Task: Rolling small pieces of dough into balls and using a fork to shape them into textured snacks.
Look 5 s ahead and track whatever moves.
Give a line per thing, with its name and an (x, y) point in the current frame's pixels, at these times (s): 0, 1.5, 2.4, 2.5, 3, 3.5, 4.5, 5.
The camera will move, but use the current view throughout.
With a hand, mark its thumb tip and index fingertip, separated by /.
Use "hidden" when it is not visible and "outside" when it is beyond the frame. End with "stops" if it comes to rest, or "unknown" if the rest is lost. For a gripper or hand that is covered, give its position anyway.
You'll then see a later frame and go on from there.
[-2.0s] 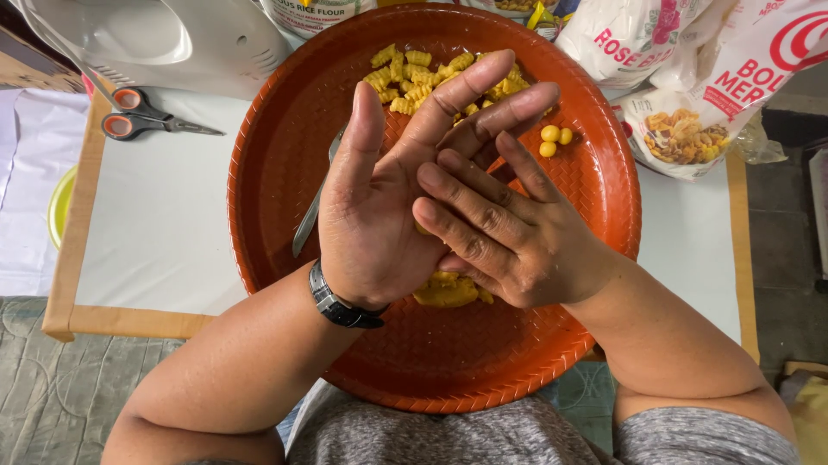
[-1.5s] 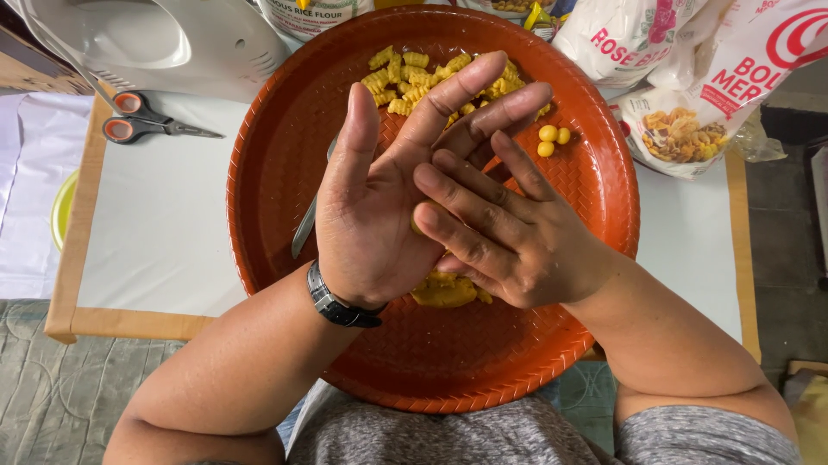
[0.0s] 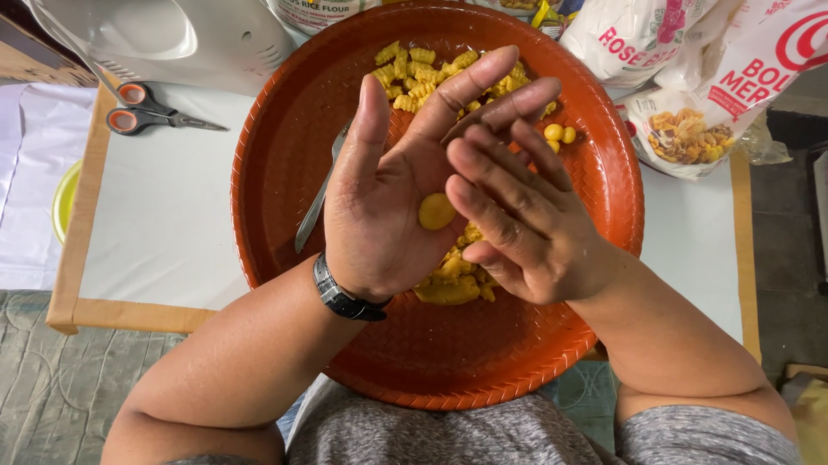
metal fork: hidden (358, 185) (358, 185) (358, 185) (358, 185) (358, 163) (461, 258) (462, 254)
oval piece of yellow dough: (436, 211) hidden (574, 156) (638, 93) (653, 68) (708, 43) (632, 66) (595, 105)
left hand: (368, 86)/(511, 61) (418, 103)/(545, 98) (425, 98)/(516, 82) (443, 101)/(491, 56) (345, 158)/(323, 171) (352, 156)/(333, 166) (448, 264)/(486, 233) (444, 261)/(477, 228)
right hand: (473, 259)/(457, 185) (465, 237)/(445, 218) (567, 167)/(566, 143) (626, 115)/(635, 74) (656, 81)/(646, 66) (730, 46)/(709, 21) (642, 76)/(620, 60) (601, 121)/(585, 88)

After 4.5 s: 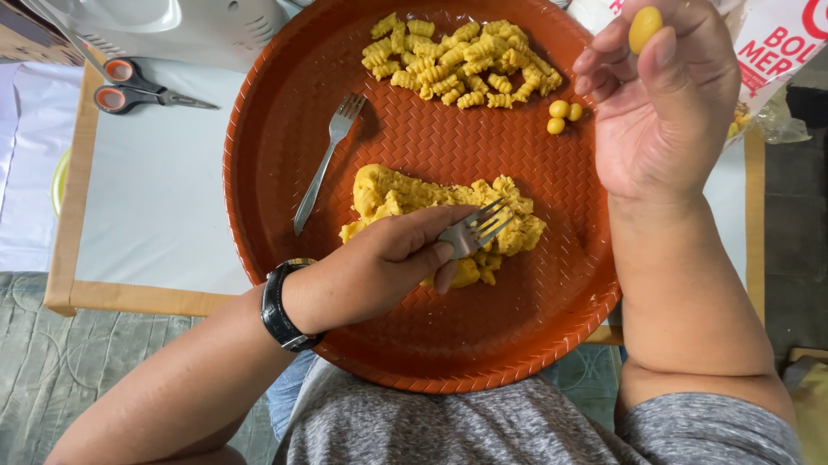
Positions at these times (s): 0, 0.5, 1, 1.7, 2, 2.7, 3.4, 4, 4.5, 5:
metal fork: (455, 240) (456, 236) (427, 228) (407, 226) (411, 225) (457, 211) (514, 184) (504, 181) (491, 182) (509, 190)
oval piece of yellow dough: (646, 30) (604, 74) (469, 238) (499, 199) (488, 211) (491, 197) (542, 157) (532, 151) (527, 155) (541, 166)
left hand: (446, 247)/(486, 215) (442, 244)/(476, 210) (431, 234)/(454, 171) (404, 239)/(433, 184) (412, 237)/(448, 196) (455, 225)/(496, 186) (504, 205)/(534, 177) (500, 196)/(532, 170) (497, 198)/(528, 157) (498, 208)/(538, 175)
right hand: (657, 40)/(632, 25) (609, 91)/(593, 57) (481, 246)/(455, 231) (498, 221)/(481, 191) (489, 231)/(470, 203) (502, 210)/(476, 182) (531, 173)/(512, 74) (508, 165)/(508, 67) (490, 183)/(500, 67) (514, 186)/(511, 60)

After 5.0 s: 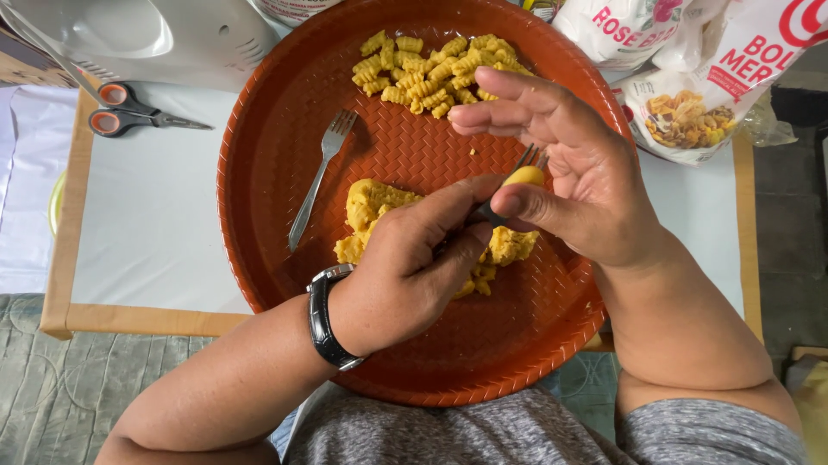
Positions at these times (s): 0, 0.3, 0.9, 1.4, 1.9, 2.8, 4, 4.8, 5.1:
metal fork: (483, 213) (484, 217) (485, 216) (485, 217) (486, 218) (480, 215) (477, 211) (463, 200) (462, 198)
oval piece of yellow dough: (523, 181) (520, 191) (519, 194) (517, 197) (518, 200) (515, 190) (514, 182) (498, 170) (498, 168)
left hand: (484, 223)/(521, 189) (482, 233)/(528, 199) (488, 227)/(525, 198) (486, 228)/(522, 197) (490, 231)/(526, 203) (484, 226)/(524, 175) (482, 227)/(509, 189) (473, 213)/(499, 173) (472, 208)/(503, 169)
right hand: (497, 202)/(490, 80) (504, 203)/(498, 79) (511, 192)/(497, 80) (522, 181)/(499, 76) (538, 167)/(499, 77) (536, 183)/(496, 83) (506, 215)/(478, 87) (551, 158)/(498, 85) (507, 138)/(473, 92)

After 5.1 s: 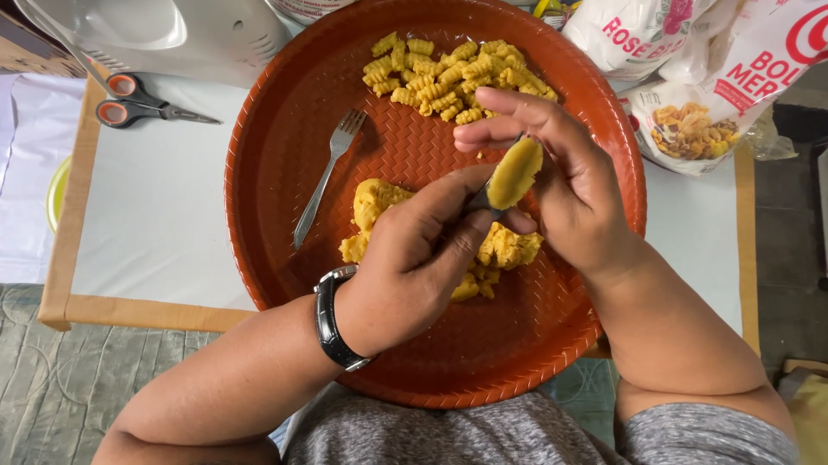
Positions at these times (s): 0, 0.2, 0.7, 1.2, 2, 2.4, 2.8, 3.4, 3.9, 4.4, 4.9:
oval piece of yellow dough: (514, 173) (509, 169) (515, 172) (512, 164) (505, 156) (508, 155) stops
right hand: (522, 144)/(490, 98) (560, 130)/(508, 85) (524, 189)/(512, 88) (491, 198)/(538, 94) (486, 203)/(510, 173) (485, 200)/(507, 171) (488, 205)/(499, 155) (502, 189)/(514, 171) (511, 194)/(510, 158) (496, 201)/(517, 166) (509, 183)/(513, 153)

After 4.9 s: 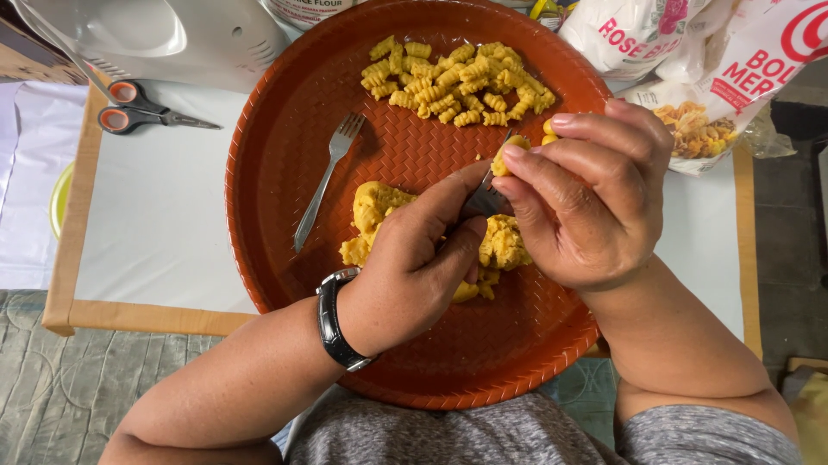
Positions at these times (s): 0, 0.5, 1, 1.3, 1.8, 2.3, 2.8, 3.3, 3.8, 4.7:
right hand: (506, 184)/(510, 154) (505, 185)/(515, 162) (512, 183)/(511, 152) (516, 187)/(509, 153) (509, 183)/(519, 159) (513, 187)/(516, 153) (520, 190)/(515, 138) (512, 189)/(521, 147) (507, 189)/(514, 141) (518, 168)/(521, 128)

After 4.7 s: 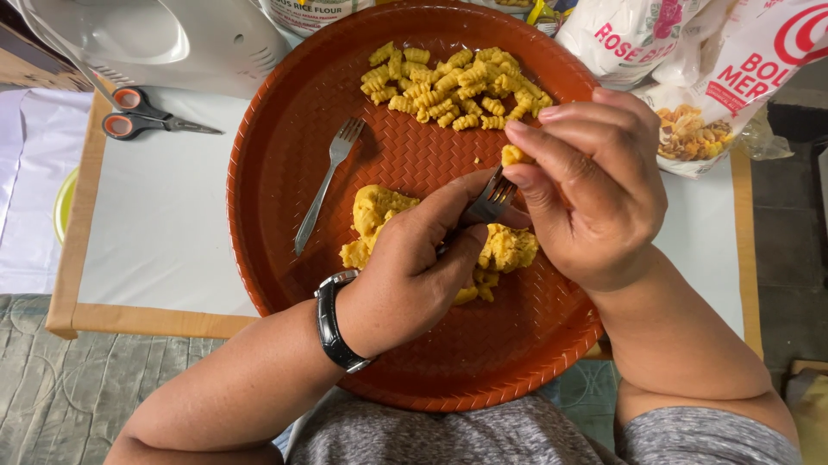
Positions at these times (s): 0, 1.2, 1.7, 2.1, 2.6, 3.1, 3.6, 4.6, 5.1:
metal fork: (480, 211) (420, 157) (421, 156) (416, 156) (407, 154) (410, 155) (419, 159) (421, 162) (446, 180)
oval piece of yellow dough: (514, 155) (533, 107) (526, 113) (562, 75) (530, 91) hidden hidden hidden hidden
small yellow dough ball: hidden hidden hidden (566, 132) (566, 132) (566, 132) (566, 132) (489, 131) (488, 147)
left hand: (479, 230)/(511, 169) (425, 176)/(433, 111) (423, 177)/(434, 111) (418, 176)/(427, 109) (413, 170)/(413, 107) (416, 173)/(417, 109) (424, 179)/(434, 118) (423, 179)/(430, 116) (451, 199)/(457, 146)
right hand: (512, 170)/(515, 131) (521, 120)/(535, 82) (512, 122)/(523, 104) (563, 78)/(570, 55) (529, 87)/(515, 73) (513, 100)/(506, 94) (569, 117)/(553, 120) (495, 140)/(484, 119) (488, 171)/(495, 141)

